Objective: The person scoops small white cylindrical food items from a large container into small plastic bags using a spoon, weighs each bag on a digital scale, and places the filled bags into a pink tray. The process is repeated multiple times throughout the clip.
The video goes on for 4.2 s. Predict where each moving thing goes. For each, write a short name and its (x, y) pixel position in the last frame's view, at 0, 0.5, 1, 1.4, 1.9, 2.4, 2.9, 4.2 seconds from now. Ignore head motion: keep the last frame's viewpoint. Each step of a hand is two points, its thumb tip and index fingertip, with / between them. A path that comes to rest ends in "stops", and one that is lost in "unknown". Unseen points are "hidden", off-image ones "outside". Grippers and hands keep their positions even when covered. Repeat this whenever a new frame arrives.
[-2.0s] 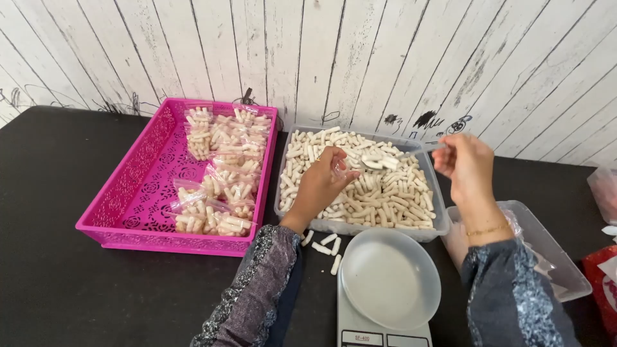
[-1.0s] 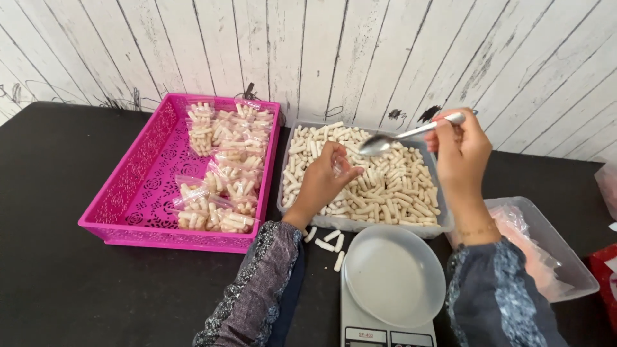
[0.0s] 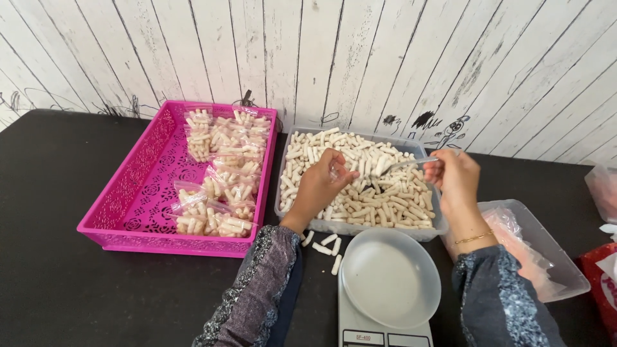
metal spoon: (403, 165) (378, 153) (360, 161) (381, 145) (373, 155) (368, 166) (379, 157) (395, 181)
right hand: (441, 152)/(435, 156) (402, 144)/(396, 143) (374, 157)/(368, 155) (413, 139)/(405, 138) (397, 157)/(389, 153) (388, 170)/(382, 166) (419, 164)/(410, 163) (425, 174)/(422, 176)

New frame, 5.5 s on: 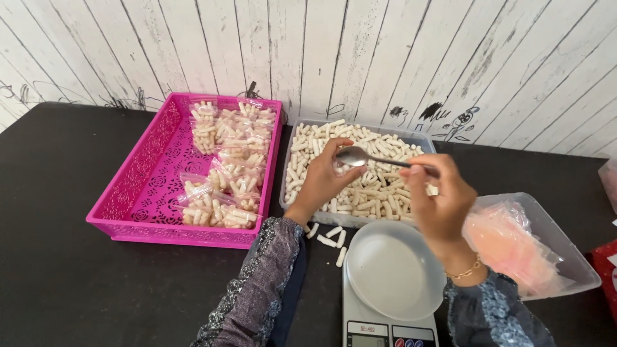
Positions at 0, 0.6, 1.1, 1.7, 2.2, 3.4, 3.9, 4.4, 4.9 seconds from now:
metal spoon: (381, 160) (409, 174) (381, 196) (381, 196) (381, 196) (381, 196) (381, 196) hidden hidden
small clear zip bag: (343, 167) (348, 172) (365, 181) (393, 265) (387, 275) (387, 275) (384, 263) (404, 209) (395, 211)
left hand: (370, 172)/(356, 144) (354, 160)/(354, 144) (358, 138)/(363, 127) (317, 219)/(325, 200) (320, 233)/(325, 219) (318, 235)/(323, 225) (350, 241)/(351, 218) (417, 216)/(419, 181) (382, 178)/(410, 183)
right hand: (417, 162)/(413, 165) (435, 175)/(431, 171) (389, 197)/(393, 173) (407, 242)/(404, 236) (399, 244)/(395, 234) (402, 237)/(401, 235) (396, 240)/(401, 239) (420, 198)/(418, 196) (405, 201)/(407, 189)

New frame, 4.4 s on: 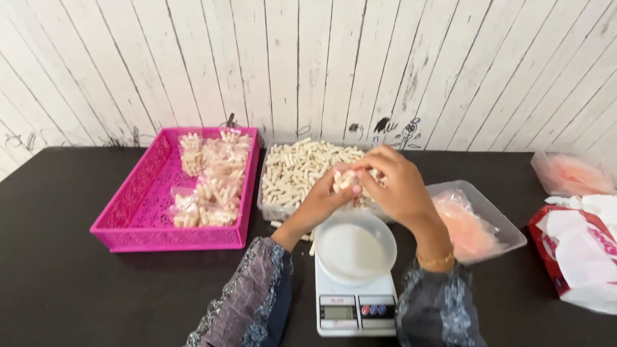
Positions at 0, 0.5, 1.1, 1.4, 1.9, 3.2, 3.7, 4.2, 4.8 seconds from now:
small clear zip bag: (347, 183) (341, 185) (344, 190) (343, 188) (337, 188) (332, 178) (336, 184) (340, 182) (327, 177)
left hand: (360, 190)/(361, 165) (331, 164)/(355, 168) (339, 167)/(359, 176) (341, 167)/(356, 169) (336, 164)/(354, 173) (351, 186)/(351, 174) (339, 169)/(343, 177) (341, 169)/(345, 169) (343, 175)/(344, 167)
right hand: (357, 173)/(356, 172) (347, 177)/(347, 167) (354, 179)/(349, 175) (357, 173)/(350, 171) (347, 187)/(343, 177) (347, 174)/(346, 167) (335, 182)/(337, 177) (353, 168)/(354, 161) (349, 181)/(351, 186)

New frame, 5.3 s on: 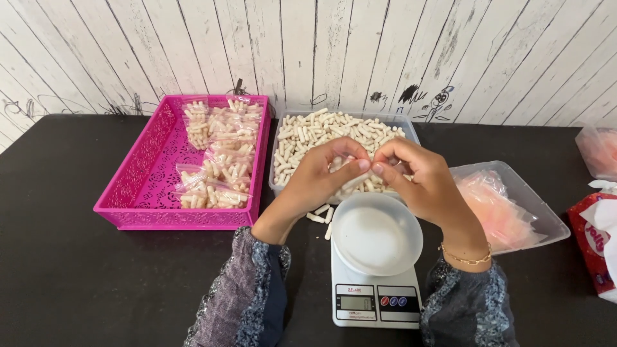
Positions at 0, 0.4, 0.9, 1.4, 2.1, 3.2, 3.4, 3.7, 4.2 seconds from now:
small clear zip bag: (355, 179) (357, 179) (361, 188) (339, 201) (190, 119) (201, 133) stops
left hand: (369, 165)/(372, 159) (366, 165)/(367, 159) (355, 169)/(357, 167) (342, 183)/(342, 175) (173, 145)/(171, 140) (202, 129)/(201, 132) (250, 139)/(257, 133) (316, 149)/(333, 146) (317, 132)/(329, 130)
right hand: (375, 162)/(374, 169) (379, 160)/(378, 166) (377, 167)/(377, 170) (353, 183)/(356, 182) (205, 112)/(200, 108) (390, 126)/(395, 131) (449, 175)/(449, 170) (442, 207)/(451, 195) (474, 194)/(478, 192)

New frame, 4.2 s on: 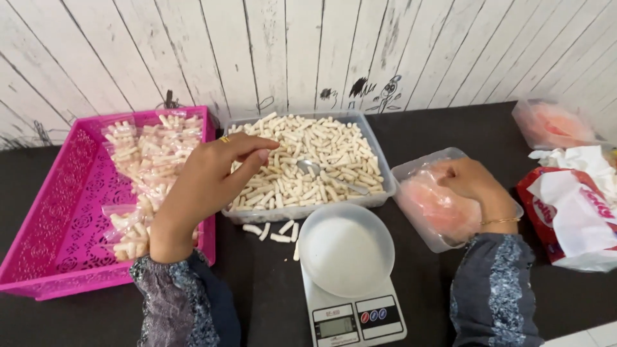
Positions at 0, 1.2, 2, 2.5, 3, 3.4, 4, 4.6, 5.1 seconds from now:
metal spoon: (330, 177) (330, 177) (330, 177) hidden hidden hidden hidden (339, 157) (354, 146)
small clear zip bag: (434, 178) (434, 163) (288, 154) (313, 162) (318, 163) (310, 172) (305, 170) (265, 153) (282, 158)
left hand: (265, 152)/(279, 147) (283, 174)/(281, 151) (286, 154)/(275, 173) (317, 161)/(310, 144) (309, 169)/(322, 138) (332, 188)/(314, 145) (327, 190)/(306, 158) (293, 153)/(274, 140) (305, 163)/(289, 148)
right hand: (435, 182)/(438, 179) (465, 144)/(454, 125) (451, 158)/(454, 154) (310, 193)/(320, 177) (328, 168)/(335, 165) (325, 168)/(311, 166) (324, 163)/(327, 144) (350, 146)/(355, 147) (370, 133)/(372, 139)

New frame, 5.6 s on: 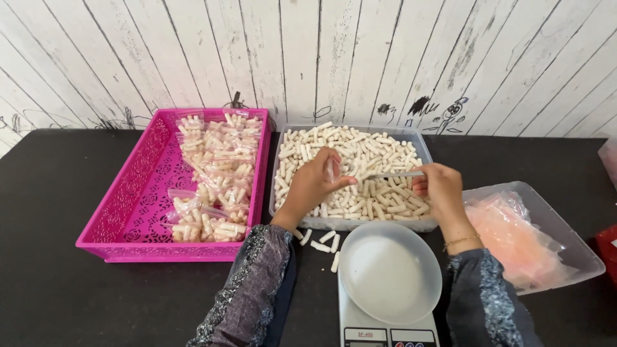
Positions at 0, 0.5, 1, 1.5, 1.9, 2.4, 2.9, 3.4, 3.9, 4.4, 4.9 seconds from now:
metal spoon: (388, 175) (394, 152) (374, 153) (359, 152) (345, 158) (415, 145) (397, 184) (408, 154) (344, 165) (390, 175) (388, 174)
left hand: (357, 183)/(339, 165) (362, 185)/(339, 167) (360, 187)/(338, 155) (356, 184)/(332, 164) (358, 186)/(336, 170) (349, 172)/(335, 167) (354, 180)/(335, 169) (355, 181)/(337, 170) (354, 185)/(336, 169) (352, 177)/(332, 165) (348, 174)/(330, 165)
right hand: (421, 169)/(414, 170) (437, 138)/(425, 142) (399, 132)/(391, 140) (371, 133)/(365, 145) (351, 143)/(348, 153) (451, 129)/(437, 139) (419, 170)/(407, 177) (440, 138)/(425, 147) (349, 151)/(346, 159) (400, 160)/(399, 175) (413, 161)/(402, 168)

